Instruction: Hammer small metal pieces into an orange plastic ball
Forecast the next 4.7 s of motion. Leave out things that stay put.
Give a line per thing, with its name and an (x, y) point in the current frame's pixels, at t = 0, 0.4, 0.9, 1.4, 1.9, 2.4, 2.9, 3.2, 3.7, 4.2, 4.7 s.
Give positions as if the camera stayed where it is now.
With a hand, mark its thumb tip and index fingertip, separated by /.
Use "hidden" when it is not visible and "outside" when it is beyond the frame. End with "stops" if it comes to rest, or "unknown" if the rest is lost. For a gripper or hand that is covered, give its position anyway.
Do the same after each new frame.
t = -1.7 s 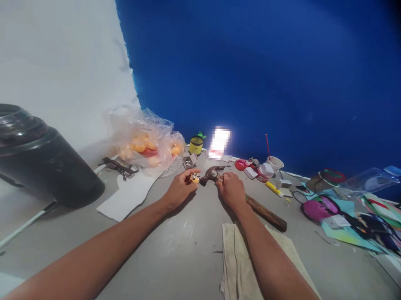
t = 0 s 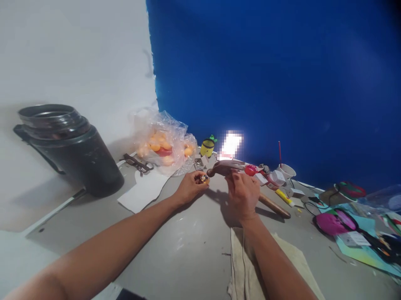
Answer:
claw hammer with wooden handle: (257, 196) (260, 200) (253, 204) (252, 201) (252, 203) (251, 202) (252, 202) (252, 203) (252, 203) (253, 203) (255, 199)
orange plastic ball with metal studs: (203, 179) (204, 179) hidden hidden hidden hidden hidden hidden hidden hidden (207, 190)
small metal tack: hidden hidden hidden hidden hidden hidden hidden hidden hidden (210, 166) (213, 179)
left hand: (208, 186)/(209, 179) (209, 184)/(208, 178) (198, 163)/(198, 166) (198, 166)/(200, 167) (198, 166)/(199, 165) (196, 163)/(198, 163) (199, 159)/(201, 162) (206, 159)/(208, 159) (199, 158)/(199, 162) (209, 167)/(209, 169) (217, 179)/(211, 180)
right hand: (229, 178)/(227, 173) (231, 176)/(231, 169) (225, 183)/(226, 178) (224, 183)/(224, 177) (225, 183)/(224, 177) (224, 183)/(224, 176) (224, 183)/(224, 176) (224, 184)/(225, 177) (224, 183)/(225, 176) (225, 184)/(225, 177) (213, 183)/(210, 179)

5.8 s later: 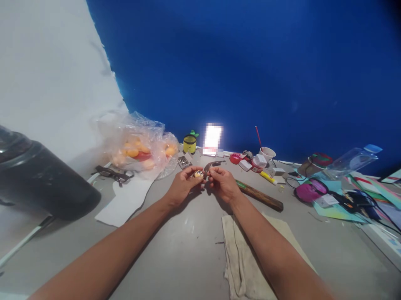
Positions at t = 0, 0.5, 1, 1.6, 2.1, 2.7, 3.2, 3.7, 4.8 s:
small metal tack: (209, 171) (209, 172) (209, 173) (204, 175) (202, 177) (203, 177) (203, 178) (201, 179) hidden
left hand: (204, 179)/(202, 171) (204, 176)/(199, 168) (203, 180)/(200, 168) (204, 183)/(203, 172) (204, 184)/(203, 173) (204, 184)/(204, 175) (205, 185)/(206, 178) (206, 183)/(206, 177) (196, 176)/(197, 170)
right hand: (208, 170)/(210, 172) (210, 172)/(211, 170) (210, 173)/(211, 172) (203, 178)/(205, 177) (202, 179)/(204, 178) (201, 179)/(205, 179) (200, 179)/(204, 179) (199, 180)/(205, 181) (215, 176)/(218, 174)

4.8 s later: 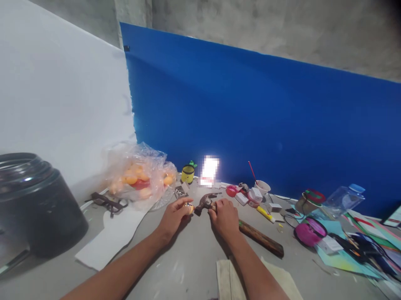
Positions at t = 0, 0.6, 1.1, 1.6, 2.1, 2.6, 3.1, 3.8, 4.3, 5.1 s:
left hand: (192, 208)/(194, 201) (193, 207)/(194, 206) (195, 208)/(194, 208) (196, 209)/(195, 208) (196, 210)/(196, 209) stops

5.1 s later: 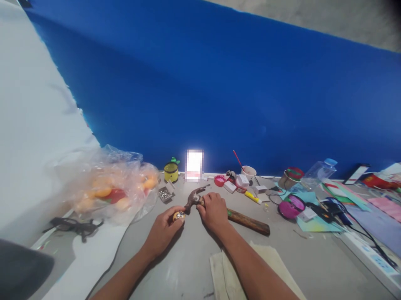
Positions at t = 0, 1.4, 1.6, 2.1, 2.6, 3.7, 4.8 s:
orange plastic ball with metal studs: (179, 216) (179, 217) (180, 217) (168, 209) (171, 210) (173, 214) (171, 212)
left hand: (184, 216)/(186, 212) (185, 218)/(187, 213) (185, 217)/(186, 213) (173, 210)/(174, 206) (177, 212)/(177, 209) (178, 217)/(180, 210) (177, 217)/(180, 208)
right hand: (198, 205)/(202, 201) (198, 204)/(202, 200) (198, 204)/(202, 199) (201, 201)/(198, 199) (199, 205)/(198, 200) (201, 204)/(200, 201) (194, 206)/(196, 207)

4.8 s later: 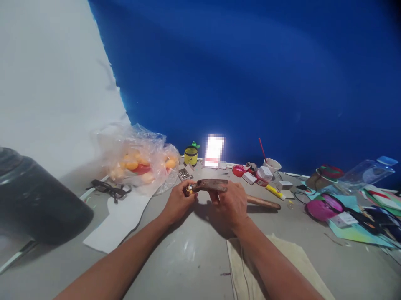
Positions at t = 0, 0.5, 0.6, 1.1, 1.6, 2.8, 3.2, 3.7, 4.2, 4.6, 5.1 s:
claw hammer with wooden handle: (247, 198) (252, 207) stops
orange plastic ball with metal studs: (190, 189) (187, 188) (187, 191) hidden hidden (190, 203) (188, 206) (190, 203) (196, 196) stops
small metal tack: hidden hidden hidden hidden hidden (199, 192) (198, 195) (203, 191) (208, 188) stops
left hand: (196, 195)/(198, 187) (196, 188)/(193, 191) (196, 187)/(192, 194) (183, 170)/(183, 175) (185, 176)/(184, 176) (204, 193)/(198, 200) (200, 194)/(195, 202) (196, 194)/(202, 195) (204, 203)/(203, 190) (203, 204)/(202, 188) (202, 199)/(201, 187)
right hand: (213, 188)/(214, 190) (218, 188)/(221, 187) (217, 188)/(220, 188) (216, 185)/(219, 183) (216, 185)/(217, 184) (198, 193)/(197, 191) (198, 195)/(195, 197) (203, 192)/(204, 194) (209, 187)/(210, 189) (207, 193)/(207, 192) (209, 191)/(209, 191)

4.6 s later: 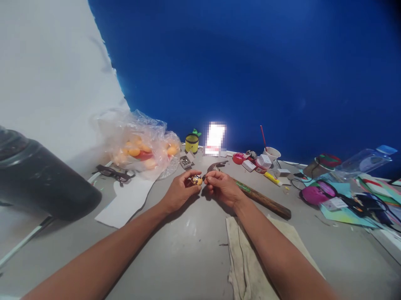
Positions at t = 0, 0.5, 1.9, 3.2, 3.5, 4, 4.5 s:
left hand: (203, 188)/(202, 174) (202, 184)/(201, 173) (206, 192)/(203, 180) (202, 189)/(203, 178) (204, 190)/(204, 179) (203, 190)/(204, 180) (204, 191)/(204, 183)
right hand: (206, 178)/(207, 177) (208, 177)/(209, 176) (206, 178)/(208, 178) (202, 182)/(205, 183) (201, 183)/(204, 183) (201, 184)/(204, 185) (199, 186)/(203, 186)

